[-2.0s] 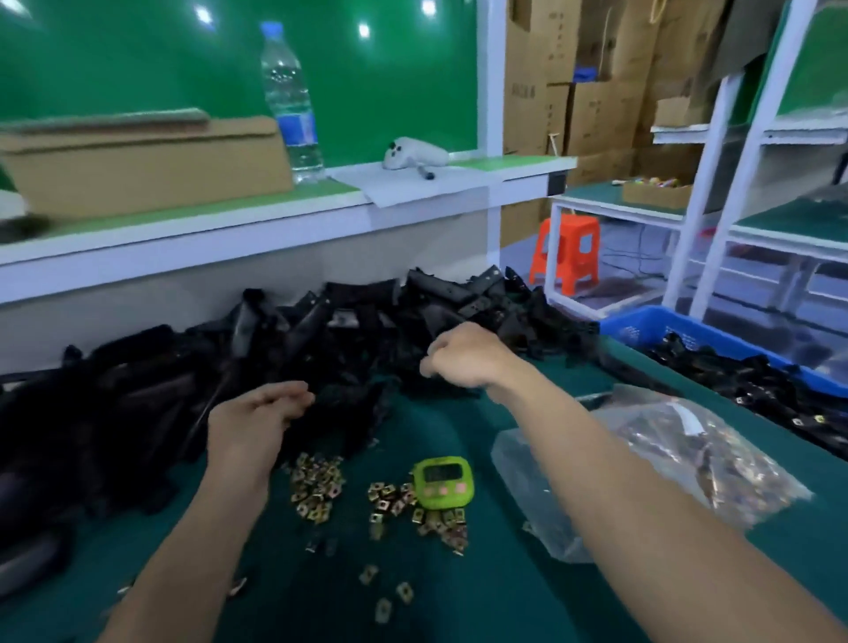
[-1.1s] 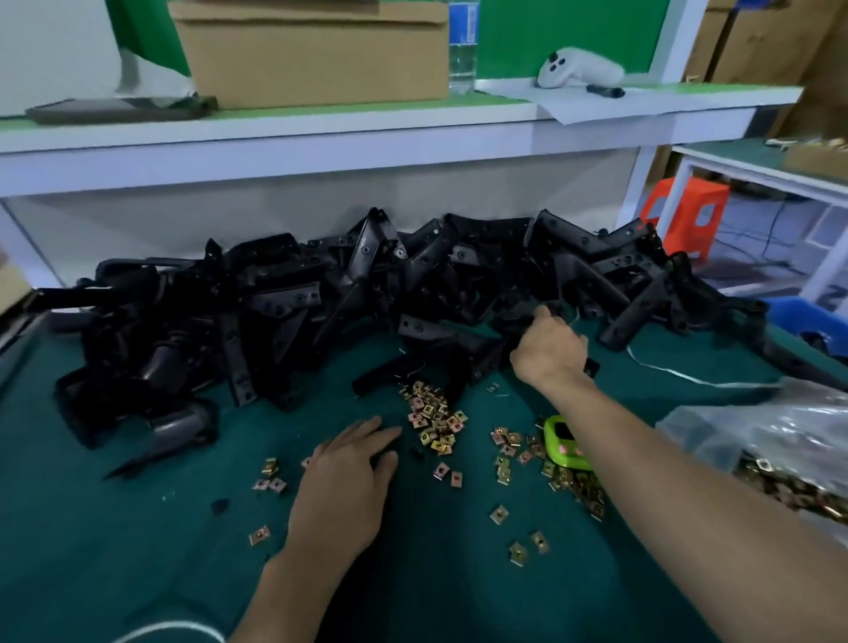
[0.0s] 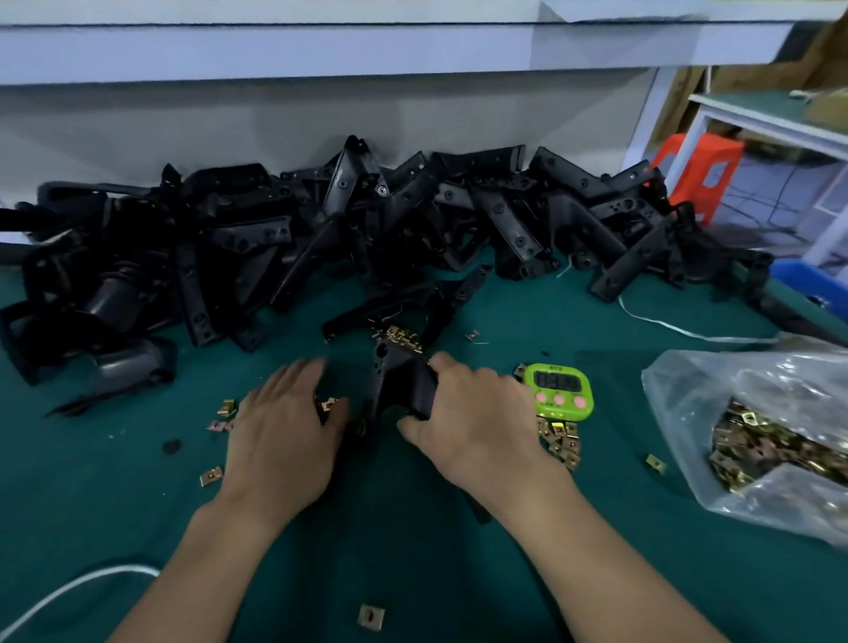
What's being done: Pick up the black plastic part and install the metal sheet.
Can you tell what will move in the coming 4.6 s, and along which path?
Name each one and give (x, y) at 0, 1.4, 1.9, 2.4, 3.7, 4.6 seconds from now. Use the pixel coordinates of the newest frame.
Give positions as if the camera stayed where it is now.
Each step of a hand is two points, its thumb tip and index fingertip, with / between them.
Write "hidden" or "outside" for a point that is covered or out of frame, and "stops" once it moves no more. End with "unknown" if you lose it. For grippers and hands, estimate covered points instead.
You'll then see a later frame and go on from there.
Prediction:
black plastic bracket: (413, 384) (453, 366) stops
brass metal clip: hidden (353, 395) (353, 394) (342, 397) (349, 421) (348, 415)
left hand: (345, 404)/(319, 360) (361, 404)/(371, 393) (353, 403)/(358, 384) (341, 407)/(348, 395) (339, 425)/(353, 407) (346, 398)/(349, 410)
right hand: (394, 405)/(430, 378) (366, 392)/(363, 410) (367, 390)/(362, 411) (359, 398)/(342, 415) (348, 431)/(341, 444) (337, 439)/(347, 441)

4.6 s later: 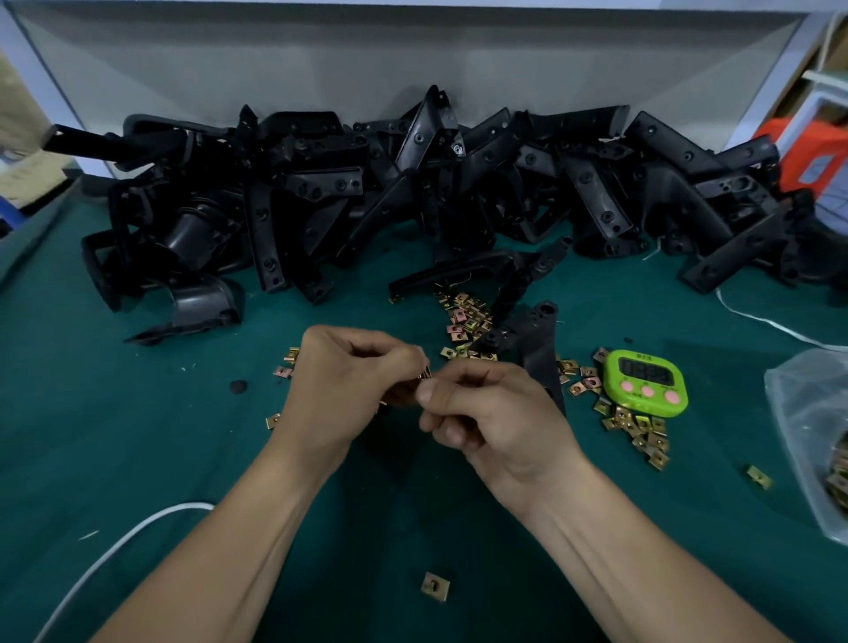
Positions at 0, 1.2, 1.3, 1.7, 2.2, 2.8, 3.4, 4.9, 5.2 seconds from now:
brass metal clip: (424, 375) (436, 364) (435, 365) (434, 370) (431, 376) (429, 381) (427, 386) (428, 364) (430, 359)
left hand: (424, 357)/(425, 370) (430, 342)/(437, 331) (431, 342)/(437, 327) (430, 351)/(441, 333) (429, 346)/(437, 333) (439, 350)/(446, 351) (417, 395)/(433, 386) (417, 383)/(423, 384) (424, 379)/(407, 379)
right hand: (409, 399)/(424, 402) (425, 386)/(431, 383) (425, 386)/(429, 387) (424, 396)/(426, 390) (422, 397)/(436, 394) (438, 374)/(432, 381) (421, 412)/(431, 400) (429, 368)/(431, 350) (430, 370)/(433, 357)

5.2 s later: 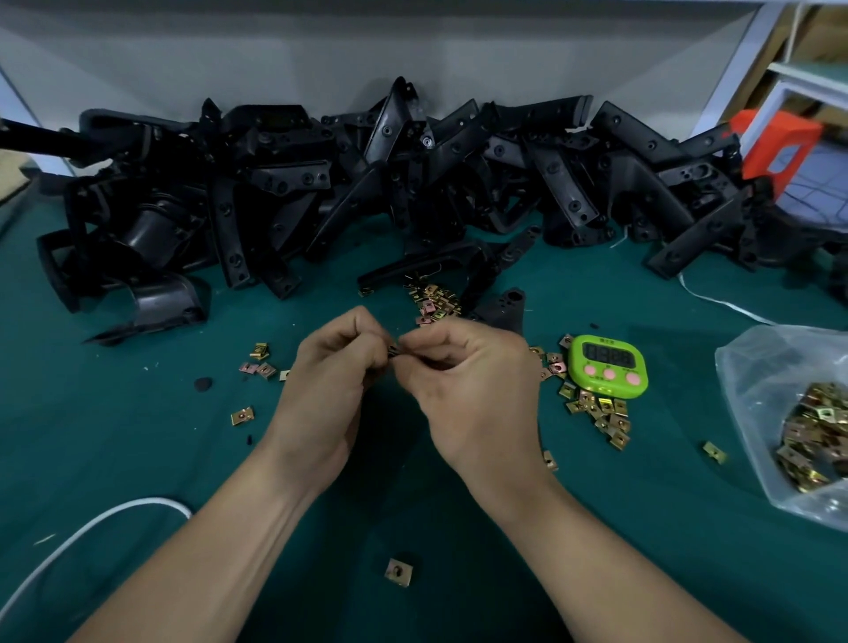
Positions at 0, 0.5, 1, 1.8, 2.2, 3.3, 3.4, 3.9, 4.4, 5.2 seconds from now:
brass metal clip: (394, 349) (387, 377) hidden hidden hidden hidden hidden (413, 342) (413, 342) (406, 365)
left hand: (388, 369)/(371, 370) (389, 383)/(390, 368) (395, 369)/(392, 351) (397, 397)/(413, 383) (394, 384)/(402, 377) (408, 353)/(413, 367) (409, 359)/(413, 372) (408, 328)/(406, 343) (406, 322)/(412, 350) (398, 343)/(391, 377)
right hand: (394, 360)/(396, 347) (396, 374)/(382, 379) (397, 372)/(388, 372) (419, 395)/(418, 418) (408, 386)/(398, 394) (401, 398)/(396, 388) (401, 400)/(396, 390) (415, 347)/(403, 372) (408, 351)/(414, 381) (400, 380)/(422, 411)

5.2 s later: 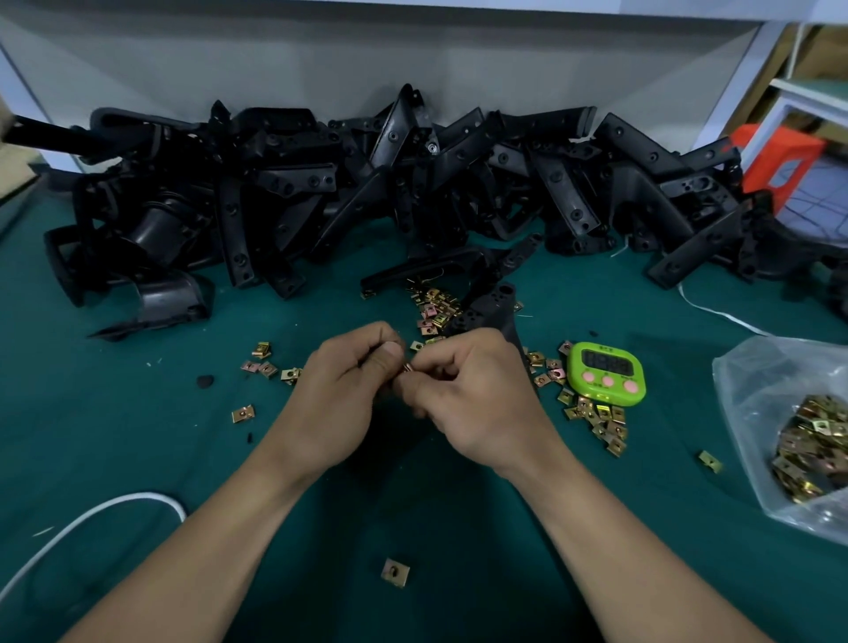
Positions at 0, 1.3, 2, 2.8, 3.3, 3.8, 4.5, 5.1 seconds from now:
black plastic bracket: (492, 316) (492, 316) (492, 316) (492, 316) (492, 316) (492, 316) (492, 316) (542, 296)
left hand: (399, 345)/(392, 379) (391, 352)/(413, 345) (409, 360)/(394, 385) (396, 326)/(393, 395) (400, 311)/(406, 378) (401, 327)/(400, 387) (412, 333)/(407, 404) (399, 340)/(392, 353)
right hand: (401, 381)/(422, 413) (405, 397)/(396, 396) (413, 386)/(407, 406) (389, 373)/(385, 401) (391, 376)/(384, 369) (394, 377)/(384, 378) (401, 387)/(400, 390) (474, 324)/(483, 325)

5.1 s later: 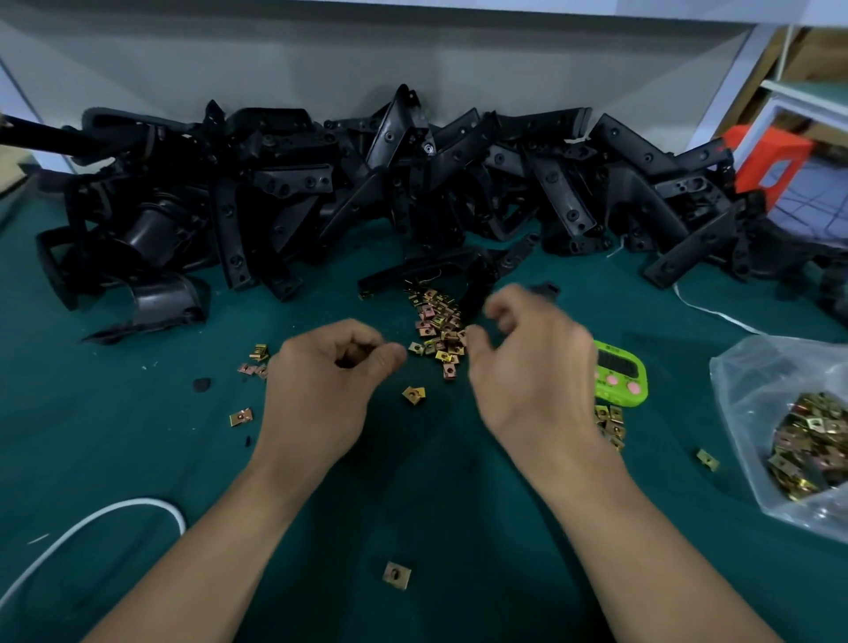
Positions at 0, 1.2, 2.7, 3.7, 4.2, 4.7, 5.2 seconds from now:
black plastic bracket: (541, 297) (479, 347) (438, 373) (479, 346) (488, 358) (472, 364) (479, 364)
brass metal clip: hidden (387, 326) (403, 344) (470, 305) (466, 315) (444, 326) (460, 324)
brass metal clip: (415, 395) (415, 395) (415, 395) (415, 395) (414, 377) (410, 368) (420, 373)
left hand: (398, 341)/(391, 355) (378, 328)/(384, 325) (416, 360)/(396, 341) (389, 348)/(395, 338) (410, 381)/(420, 373) (406, 381)/(423, 361) (420, 361)/(410, 345)
right hand: (473, 325)/(482, 326) (497, 365)/(497, 299) (439, 385)/(440, 337) (480, 347)/(488, 324) (469, 357)/(472, 342) (420, 370)/(431, 383) (489, 375)/(473, 354)

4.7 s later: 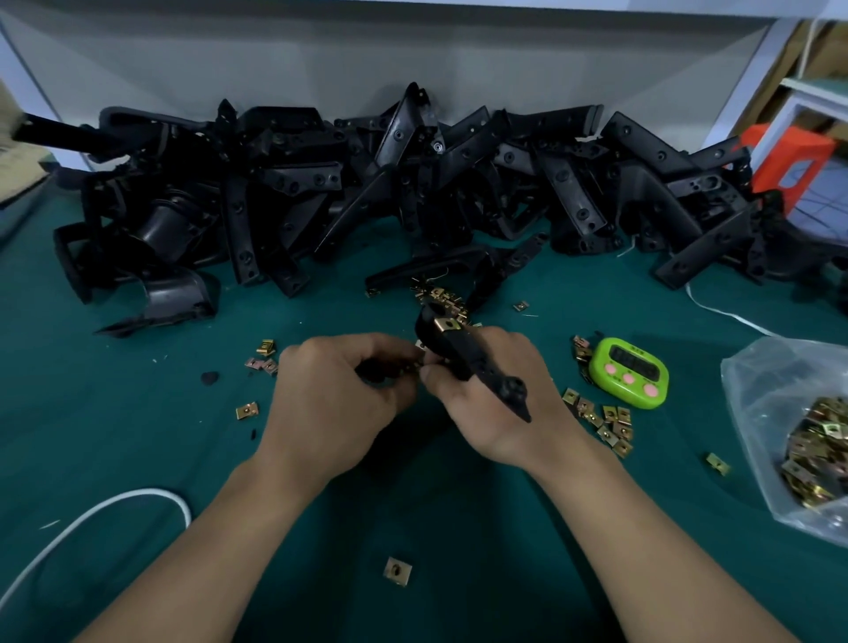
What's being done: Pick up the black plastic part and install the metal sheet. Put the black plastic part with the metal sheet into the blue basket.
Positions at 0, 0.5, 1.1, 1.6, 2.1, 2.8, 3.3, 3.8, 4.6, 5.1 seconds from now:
black plastic bracket: (474, 361) (483, 362) (482, 356) (481, 356) (480, 353) (463, 356) (444, 363) (778, 333) hidden hidden
brass metal clip: (448, 323) (465, 322) (469, 318) (467, 318) (468, 314) (449, 317) (427, 325) (721, 233) hidden hidden
brass metal clip: (413, 365) (422, 369) (451, 357) (459, 366) (461, 362) (464, 370) (438, 380) hidden hidden hidden
left hand: (410, 378)/(427, 357) (423, 358)/(414, 342) (440, 350)/(455, 356) (454, 362)/(460, 360) (455, 350)/(460, 380) (458, 360)/(452, 398) (382, 299)/(456, 376) (713, 261)/(732, 269) outside (400, 285)/(428, 263)
right hand: (424, 367)/(434, 380) (494, 374)/(477, 352) (488, 368)/(482, 337) (487, 365)/(485, 339) (489, 368)/(491, 331) (455, 359)/(472, 333) (440, 372)/(448, 333) (794, 412)/(781, 324) outside (623, 241)/(618, 200)

